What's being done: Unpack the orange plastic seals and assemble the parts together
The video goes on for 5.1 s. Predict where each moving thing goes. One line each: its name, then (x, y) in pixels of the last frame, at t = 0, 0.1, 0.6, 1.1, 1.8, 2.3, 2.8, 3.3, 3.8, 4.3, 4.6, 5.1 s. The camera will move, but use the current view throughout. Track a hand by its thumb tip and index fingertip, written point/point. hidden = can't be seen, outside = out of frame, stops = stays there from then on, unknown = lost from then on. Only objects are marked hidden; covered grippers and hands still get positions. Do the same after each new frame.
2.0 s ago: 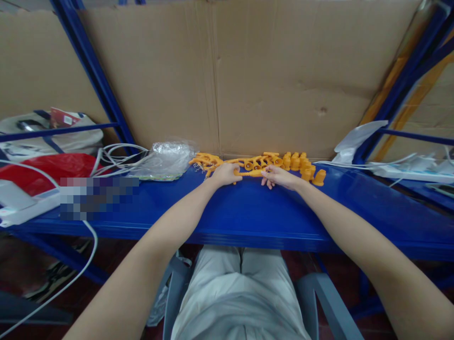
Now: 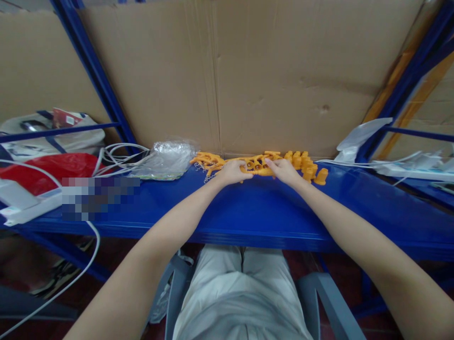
orange plastic T-handle and sleeve assembly: (259, 172) (259, 170) (258, 171) (257, 169) (258, 170) (257, 169) (248, 166) (246, 168) (257, 156) (264, 149) (267, 148) (267, 152)
left hand: (250, 175)/(246, 175) (252, 174)/(246, 177) (255, 174)/(249, 176) (255, 173)/(248, 173) (255, 175)/(251, 169) (254, 175)/(251, 167) (236, 166)/(239, 157) (235, 166)/(239, 157) (237, 169)/(240, 154) (236, 175)/(235, 169) (231, 170)/(232, 167) (225, 169)/(229, 167)
right hand: (265, 160)/(268, 174) (261, 160)/(266, 169) (258, 160)/(265, 167) (258, 159)/(263, 167) (262, 158)/(265, 168) (260, 162)/(264, 173) (252, 173)/(248, 166) (249, 177)/(245, 168) (261, 164)/(258, 157) (271, 154)/(265, 150) (274, 152)/(268, 147) (273, 160)/(266, 156)

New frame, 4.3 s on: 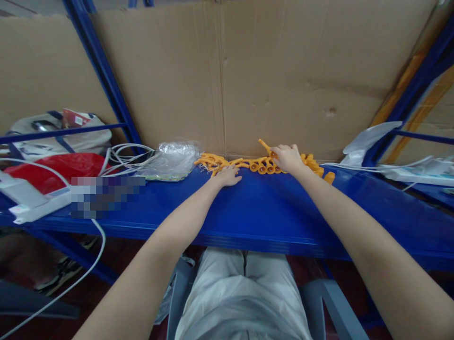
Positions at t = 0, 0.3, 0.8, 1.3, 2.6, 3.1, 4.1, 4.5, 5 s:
orange T-handle with metal spiral: (240, 164) (240, 164) (240, 164) (236, 166) (229, 195) (229, 195) (226, 189) (224, 187) (235, 183)
orange plastic sleeve: hidden hidden hidden (311, 166) (309, 165) (303, 163) (272, 166) (270, 178) (270, 175)
left hand: (240, 177)/(239, 171) (236, 172)/(236, 169) (230, 170)/(233, 168) (226, 159)/(230, 158) (246, 169)/(251, 168) (247, 173)/(247, 174) (237, 181)/(246, 184) (240, 183)/(241, 173) (232, 188)/(234, 186)
right hand: (276, 157)/(270, 152) (279, 155)/(272, 149) (277, 162)/(270, 158) (277, 165)/(270, 159) (303, 166)/(302, 162) (303, 166)/(304, 161) (270, 164)/(267, 158) (266, 181)/(270, 180) (267, 178)/(264, 176)

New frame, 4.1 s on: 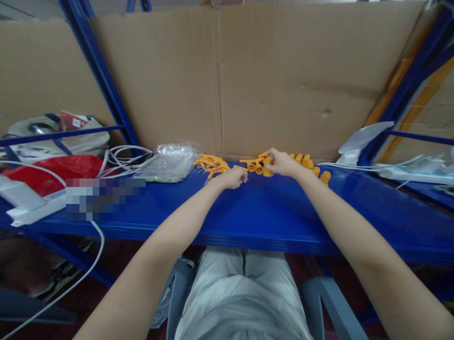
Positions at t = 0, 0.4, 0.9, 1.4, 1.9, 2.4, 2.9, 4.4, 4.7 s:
orange T-handle with metal spiral: (224, 190) (222, 187) (233, 183) (239, 173) (240, 169) (242, 168) (242, 168) (241, 173) (241, 173)
orange plastic sleeve: (269, 166) (268, 178) (267, 175) (270, 171) (271, 168) (267, 169) (265, 170) (260, 175) (261, 175)
left hand: (235, 182)/(244, 184) (238, 183)/(239, 174) (230, 188)/(232, 186) (234, 179)/(238, 172) (236, 174)/(239, 167) (243, 173)/(246, 165) (242, 170)/(243, 165) (239, 178)/(242, 171) (243, 178)/(242, 171)
right hand: (267, 165)/(265, 159) (264, 181)/(268, 180) (264, 178)/(262, 176) (265, 174)/(263, 170) (268, 170)/(266, 165) (269, 169)/(262, 162) (262, 174)/(259, 163) (260, 176)/(264, 180) (261, 174)/(267, 179)

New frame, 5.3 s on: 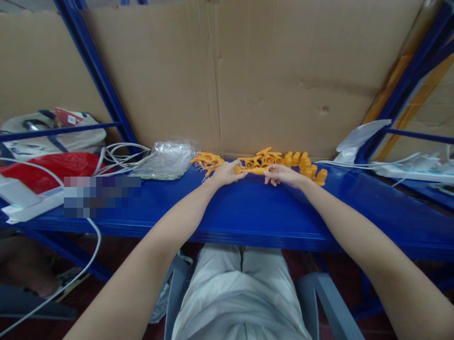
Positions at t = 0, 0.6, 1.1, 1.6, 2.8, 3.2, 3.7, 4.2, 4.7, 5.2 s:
orange plastic sleeve: (259, 171) (259, 172) (259, 173) (257, 173) (267, 153) (272, 154) stops
left hand: (245, 173)/(241, 168) (244, 174)/(241, 168) (245, 176)/(241, 169) (244, 175)/(240, 169) (227, 171)/(227, 169) (227, 164)/(225, 166) (226, 154)/(225, 158) (231, 158)/(229, 159) (234, 165)/(230, 169) (233, 166)/(230, 169)
right hand: (259, 171)/(265, 174) (258, 176)/(264, 173) (258, 176)/(265, 174) (257, 171)/(262, 177) (260, 157)/(258, 157) (263, 158)/(260, 155) (263, 162)/(260, 157) stops

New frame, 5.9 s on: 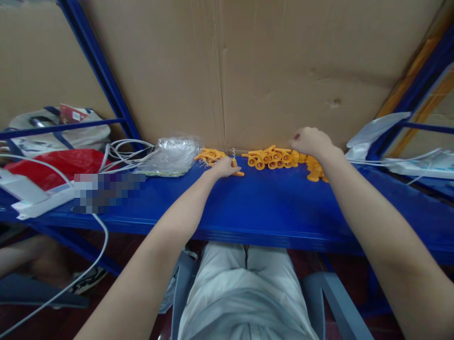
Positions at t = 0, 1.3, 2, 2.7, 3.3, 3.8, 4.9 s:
orange T-handle with metal spiral: (236, 170) (234, 172) (239, 177) (243, 173) (243, 168) (250, 169) (247, 166)
orange plastic sleeve: (312, 163) hidden (275, 176) (273, 168) (277, 164) (272, 166) (268, 166)
left hand: (239, 169)/(234, 172) (240, 173)/(235, 171) (244, 178)/(237, 176) (244, 176)/(246, 174) (243, 171)/(243, 169) (251, 170)/(252, 168) (253, 167)/(247, 167)

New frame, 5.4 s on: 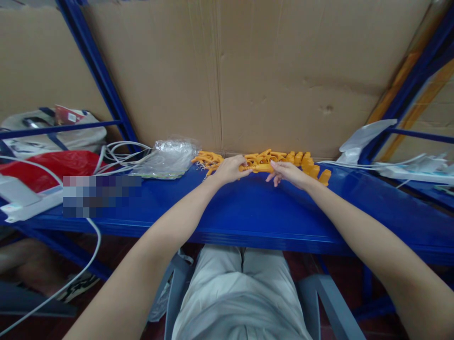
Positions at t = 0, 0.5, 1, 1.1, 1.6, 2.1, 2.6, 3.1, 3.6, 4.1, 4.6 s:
orange T-handle with metal spiral: (244, 168) (243, 168) (244, 169) (244, 169) (243, 169) (244, 169) (244, 168) (244, 169) (245, 168) (242, 157) (260, 141)
orange plastic sleeve: (263, 168) (261, 168) (262, 169) (262, 169) (262, 169) (261, 168) (262, 168) (263, 168) (263, 168) (262, 154) (269, 144)
left hand: (249, 170)/(245, 169) (248, 169)/(242, 169) (248, 171)/(245, 170) (248, 171)/(244, 170) (246, 173)/(245, 170) (246, 172)/(245, 170) (246, 171)/(245, 169) (247, 172)/(246, 170) (247, 171)/(246, 169) (244, 163)/(245, 152) (226, 170)/(227, 165)
right hand: (265, 161)/(268, 171) (264, 169)/(263, 165) (264, 161)/(268, 175) (264, 165)/(266, 172) (264, 171)/(266, 169) (264, 167)/(266, 169) (263, 163)/(268, 172) (263, 157)/(270, 174) (264, 158)/(270, 173) (262, 158)/(265, 152) (266, 144)/(265, 141)

